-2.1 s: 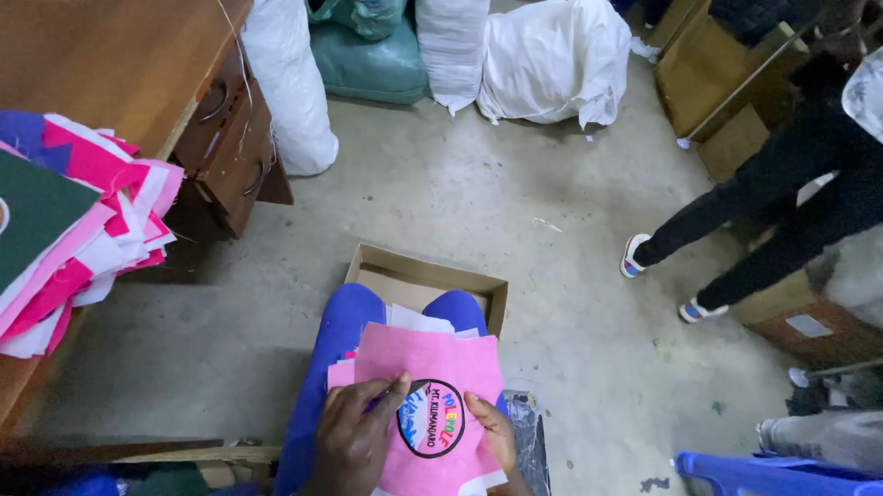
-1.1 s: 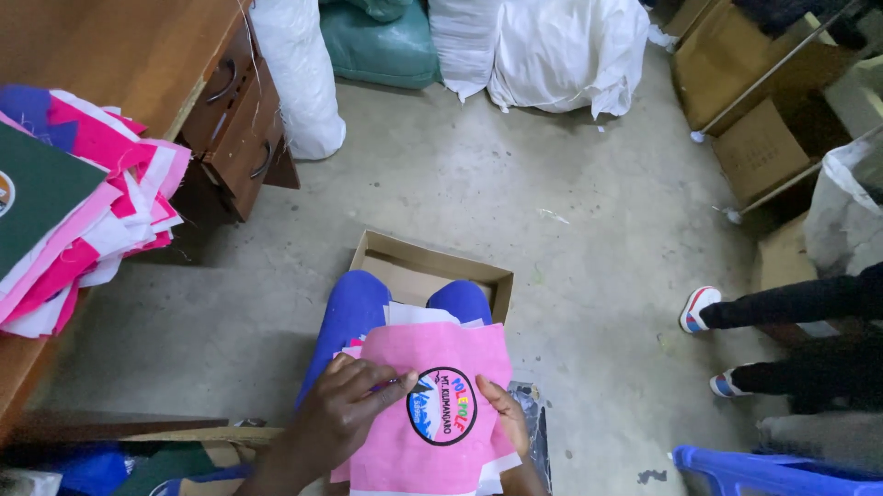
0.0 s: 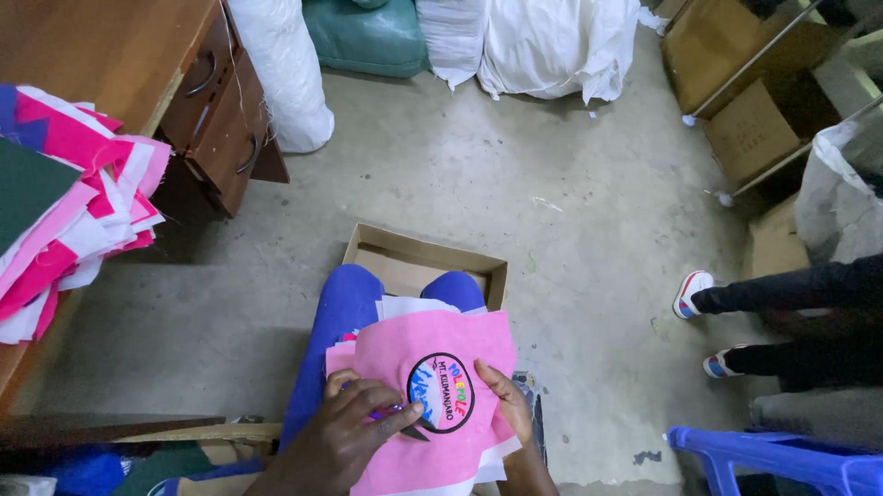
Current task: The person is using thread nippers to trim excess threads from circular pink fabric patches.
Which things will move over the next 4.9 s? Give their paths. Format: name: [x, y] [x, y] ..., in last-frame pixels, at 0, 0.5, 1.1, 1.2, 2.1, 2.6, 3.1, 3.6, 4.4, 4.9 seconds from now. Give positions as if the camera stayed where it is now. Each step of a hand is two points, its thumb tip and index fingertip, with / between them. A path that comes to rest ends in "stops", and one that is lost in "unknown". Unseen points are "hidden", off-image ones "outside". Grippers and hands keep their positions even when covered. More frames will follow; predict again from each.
thread nippers: [402, 422] [409, 416] [417, 406] [416, 407] [415, 406] [420, 407] [414, 399] [416, 406] [419, 404] [411, 396]
left hand: [389, 432]/[417, 410] [403, 424]/[415, 403] [403, 427]/[423, 397] [405, 423]/[422, 399] [404, 423]/[419, 391] [408, 425]/[424, 394] [400, 414]/[414, 386] [408, 424]/[413, 391] [421, 419]/[415, 383] [403, 407]/[403, 382]
right hand: [483, 381]/[477, 365] [484, 397]/[473, 380] [463, 400]/[462, 369] [463, 399]/[458, 377] [469, 388]/[464, 367] [462, 393]/[456, 371] [459, 397]/[452, 377] [476, 391]/[463, 376] [470, 401]/[481, 371] [484, 391]/[467, 385]

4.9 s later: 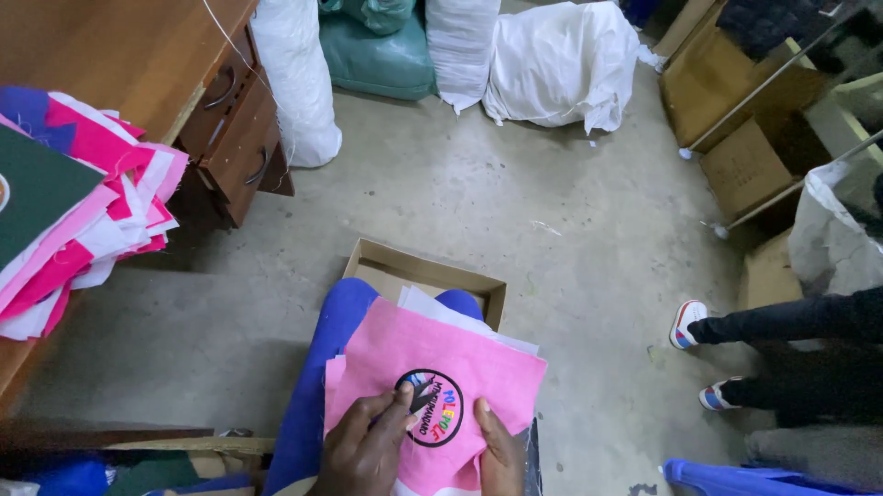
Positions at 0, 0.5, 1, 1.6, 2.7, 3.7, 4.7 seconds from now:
right hand: [484, 407]/[467, 401] [485, 408]/[467, 389] [493, 411]/[470, 390] [489, 413]/[469, 390] [480, 424]/[467, 387] [485, 408]/[454, 386] [486, 409]/[460, 381]

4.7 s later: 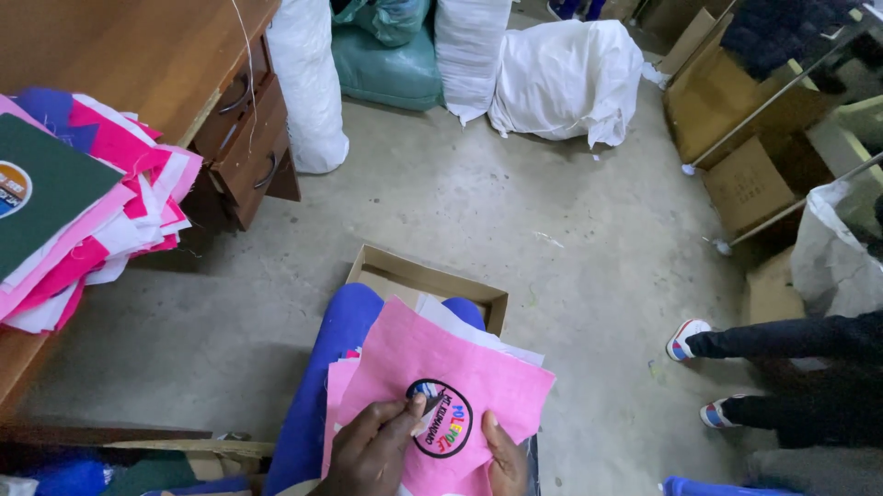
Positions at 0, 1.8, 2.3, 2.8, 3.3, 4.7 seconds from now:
pink fabric with round embroidered patch: [446, 408] hidden [434, 421] [445, 414] [432, 411] [438, 398]
thread nippers: [421, 417] [386, 395] [314, 405] [420, 405] [424, 419] [418, 429]
left hand: [417, 420]/[420, 404] [407, 415]/[401, 368] [356, 377]/[344, 356] [418, 422]/[428, 383] [422, 417]/[427, 406] [423, 426]/[431, 414]

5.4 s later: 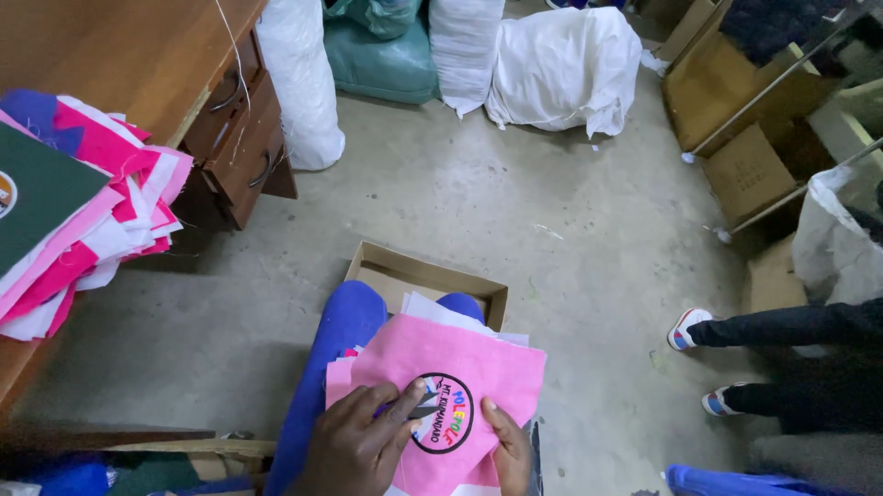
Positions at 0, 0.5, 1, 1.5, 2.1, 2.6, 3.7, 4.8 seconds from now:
pink fabric with round embroidered patch: [446, 406] [445, 411] [446, 408] [441, 408] [444, 410] [444, 414] [444, 416] [433, 430]
right hand: [490, 408]/[461, 397] [491, 408]/[457, 400] [489, 414]/[462, 402] [485, 416]/[461, 412] [486, 419]/[469, 409] [488, 416]/[462, 411] [488, 418]/[462, 413] [483, 427]/[469, 422]

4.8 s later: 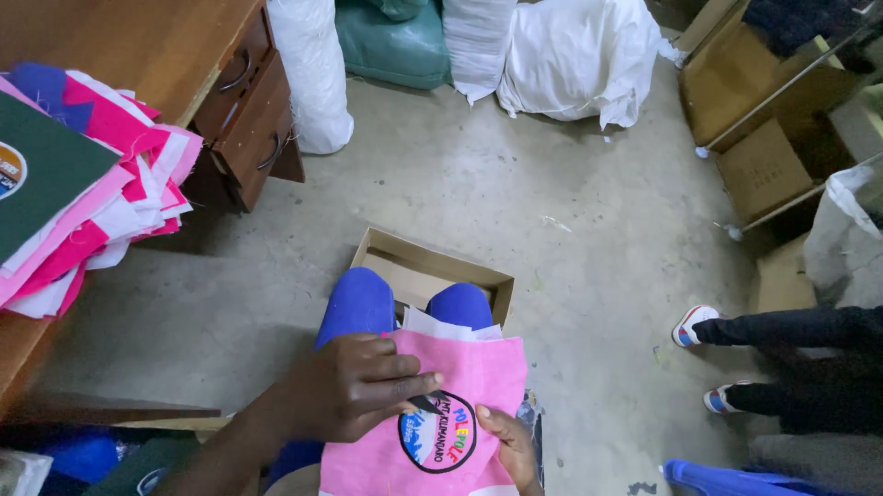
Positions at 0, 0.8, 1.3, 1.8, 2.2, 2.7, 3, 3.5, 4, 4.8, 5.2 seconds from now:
pink fabric with round embroidered patch: [436, 420] [432, 418] [437, 412] [443, 393] [442, 392] [450, 390] [457, 383] [459, 386] [451, 394] [451, 405] [451, 404]
thread nippers: [424, 400] [418, 398] [415, 395] [421, 405] [426, 403] [396, 391] [418, 415] [426, 428] [413, 403] stops
left hand: [405, 409]/[433, 382] [400, 400]/[429, 384] [402, 410]/[424, 377] [429, 423]/[423, 384] [431, 420]/[430, 379] [414, 407]/[412, 365] [414, 430]/[421, 398] [419, 444]/[434, 411] [411, 421]/[418, 383] [411, 422]/[422, 388] [408, 420]/[420, 390]
right hand: [486, 419]/[473, 413] [482, 402]/[464, 396] [487, 400]/[470, 397] [486, 406]/[457, 387] [482, 407]/[448, 385] [498, 398]/[465, 385] [509, 386]/[480, 374] [509, 384]/[486, 373] [501, 393]/[470, 383] [496, 397]/[466, 392] [500, 396]/[475, 390]

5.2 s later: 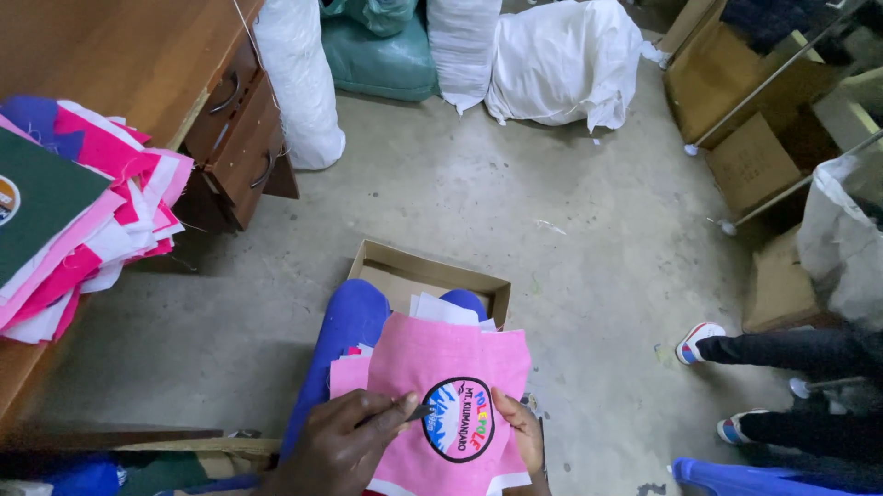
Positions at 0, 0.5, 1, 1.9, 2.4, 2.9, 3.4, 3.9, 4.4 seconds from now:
thread nippers: [410, 413] [413, 410] [403, 419] [403, 409] [409, 407] [422, 441] [417, 438] [418, 435] [411, 417]
left hand: [404, 427]/[415, 396] [402, 427]/[415, 396] [394, 438]/[411, 398] [397, 423]/[407, 395] [400, 425]/[412, 395] [413, 458]/[425, 421] [408, 455]/[422, 417] [409, 443]/[422, 423] [401, 436]/[409, 399]
right hand: [498, 399]/[473, 394] [499, 400]/[473, 395] [498, 398]/[469, 394] [495, 398]/[470, 391] [496, 395]/[465, 391] [500, 386]/[480, 379] [504, 386]/[483, 378] [497, 388]/[482, 381] [488, 394]/[460, 389]

